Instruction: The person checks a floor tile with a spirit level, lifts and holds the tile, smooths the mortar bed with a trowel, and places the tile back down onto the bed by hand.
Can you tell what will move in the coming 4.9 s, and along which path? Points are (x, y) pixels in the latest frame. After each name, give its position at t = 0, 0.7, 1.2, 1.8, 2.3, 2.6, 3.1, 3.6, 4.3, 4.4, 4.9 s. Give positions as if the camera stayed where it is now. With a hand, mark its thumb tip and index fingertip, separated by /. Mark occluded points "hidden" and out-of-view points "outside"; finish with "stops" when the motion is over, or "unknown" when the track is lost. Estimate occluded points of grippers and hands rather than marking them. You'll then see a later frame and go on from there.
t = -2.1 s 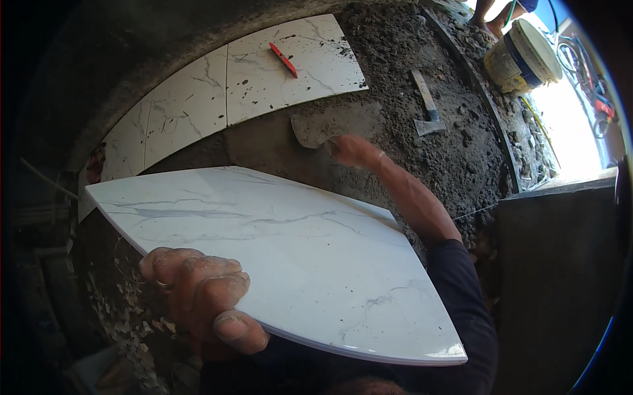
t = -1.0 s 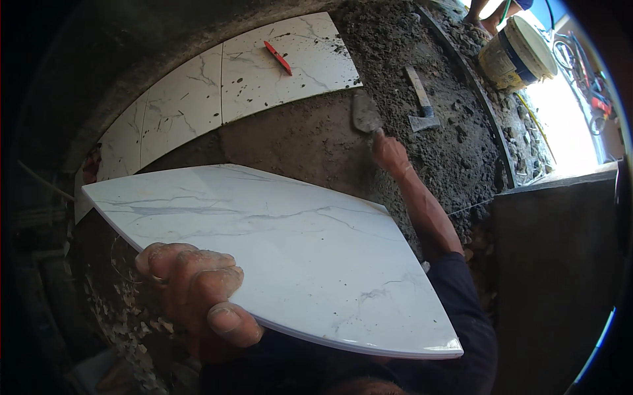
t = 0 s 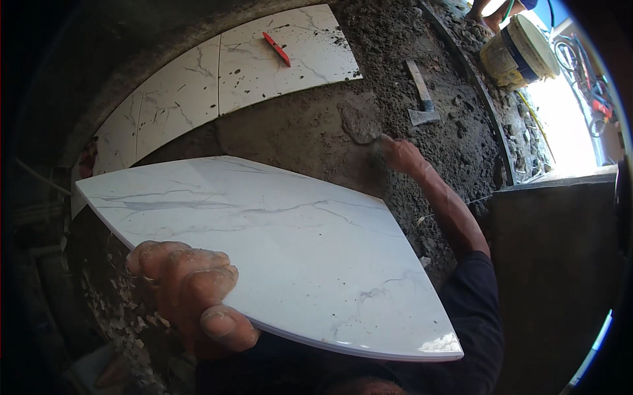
white marble-look tile with terracotta back: (279, 235) (266, 232) (267, 233) (265, 226) (257, 234) (255, 239) (249, 242) (256, 240) (267, 237) (270, 237) (287, 248)
steel trowel with wooden handle: (368, 129) (357, 129) (330, 135) (300, 121) (286, 123) (275, 137) (275, 133) (268, 139) (322, 142) (341, 139) (322, 140)
left hand: (226, 322)/(226, 277) (233, 322)/(232, 275) (232, 323)/(229, 276) (217, 318)/(220, 287) (225, 308)/(231, 283) (233, 319)/(233, 298) (222, 316)/(227, 291) (224, 318)/(228, 288) (229, 324)/(228, 290) (228, 314)/(227, 284) (225, 332)/(226, 266)
right hand: (388, 147)/(384, 141) (380, 140)/(380, 134) (355, 149)/(350, 137) (318, 142)/(310, 130) (304, 142)/(299, 133) (298, 152)/(294, 142) (296, 146)/(292, 138) (295, 141)/(280, 136) (351, 141)/(332, 139) (372, 139)/(354, 133) (347, 151)/(333, 139)

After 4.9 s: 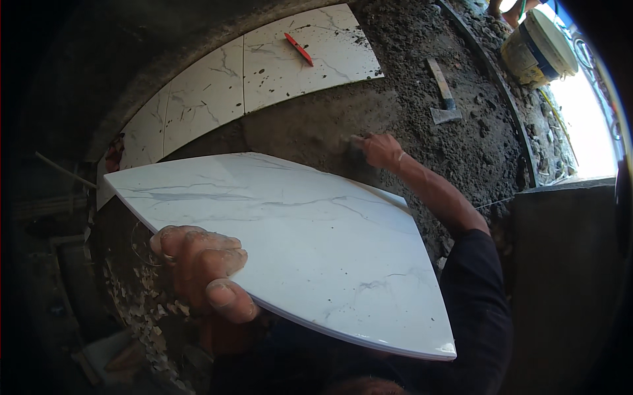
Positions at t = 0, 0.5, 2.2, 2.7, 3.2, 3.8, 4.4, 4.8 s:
white marble-look tile with terracotta back: (292, 232) (288, 238) (276, 226) (267, 226) (268, 221) (269, 218) (269, 219) (282, 222)
steel trowel with wooden handle: (344, 139) (339, 137) (324, 125) (342, 116) (306, 127) (301, 129) (348, 164) (311, 132)
left hand: (231, 303)/(238, 245) (234, 287)/(245, 256) (233, 295)/(238, 275) (233, 297)/(237, 279) (239, 299)/(239, 261) (228, 295)/(238, 272) (235, 290)/(239, 267) (232, 294)/(238, 266)
right hand: (369, 150)/(355, 139) (363, 147)/(346, 140) (346, 134)/(345, 128) (355, 137)/(351, 125) (324, 138)/(322, 131) (328, 136)/(312, 128) (382, 178)/(365, 161) (331, 135)/(321, 129)

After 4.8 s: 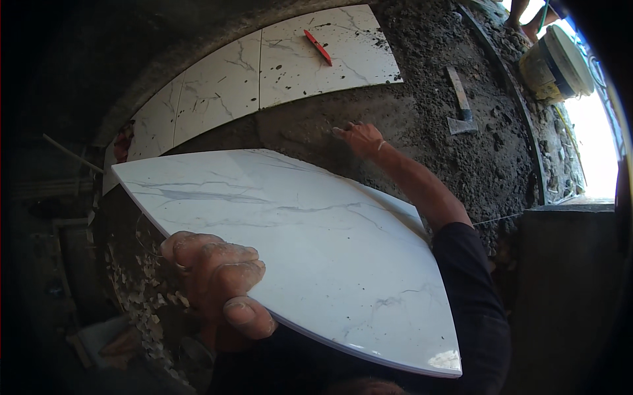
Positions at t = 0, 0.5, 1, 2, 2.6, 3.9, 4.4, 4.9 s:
white marble-look tile with terracotta back: (300, 234) (304, 241) (330, 247) (342, 257) (331, 187) (313, 121) (337, 207) (342, 190)
steel trowel with wooden handle: (326, 131) (352, 152) (427, 191) (408, 145) hidden hidden (495, 163) (495, 163)
left hand: (246, 308)/(250, 276) (243, 306)/(254, 269) (239, 300)/(250, 262) (241, 298)/(254, 261) (295, 197)/(274, 171) (215, 138)/(222, 136) (262, 207)/(266, 215) (268, 200)/(271, 206)
right hand: (347, 136)/(337, 129) (377, 156)/(362, 149) (460, 212)/(454, 195) (430, 174)/(429, 167) (505, 211)/(492, 178) (496, 181)/(495, 160) (443, 179)/(439, 189) (430, 156)/(433, 165)

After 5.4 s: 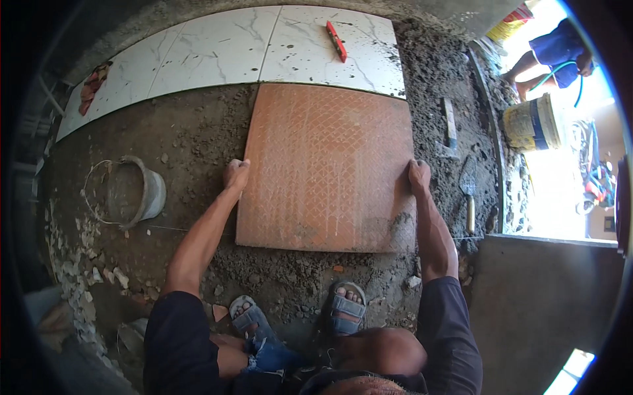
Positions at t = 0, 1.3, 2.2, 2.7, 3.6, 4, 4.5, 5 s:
left hand: (248, 161)/(247, 168) (249, 164)/(246, 171) (249, 164)/(247, 156) (264, 239)/(272, 198) (277, 238)/(285, 199) (276, 232)/(284, 194) (273, 230)/(283, 193) (243, 239)/(238, 210)
right hand: (414, 160)/(414, 166) (412, 161)/(413, 163) (414, 227)/(419, 220) (398, 250)/(405, 236) (381, 165)/(403, 152) (367, 171)/(389, 154) (376, 191)/(395, 176) (402, 263)/(408, 254)

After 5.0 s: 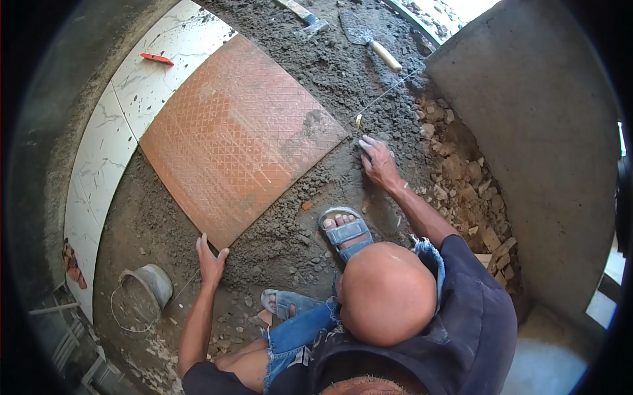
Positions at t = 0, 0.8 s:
left hand: (226, 249)/(205, 234) (229, 252)/(217, 250)
right hand: (362, 153)/(360, 141) (350, 136)/(347, 124)

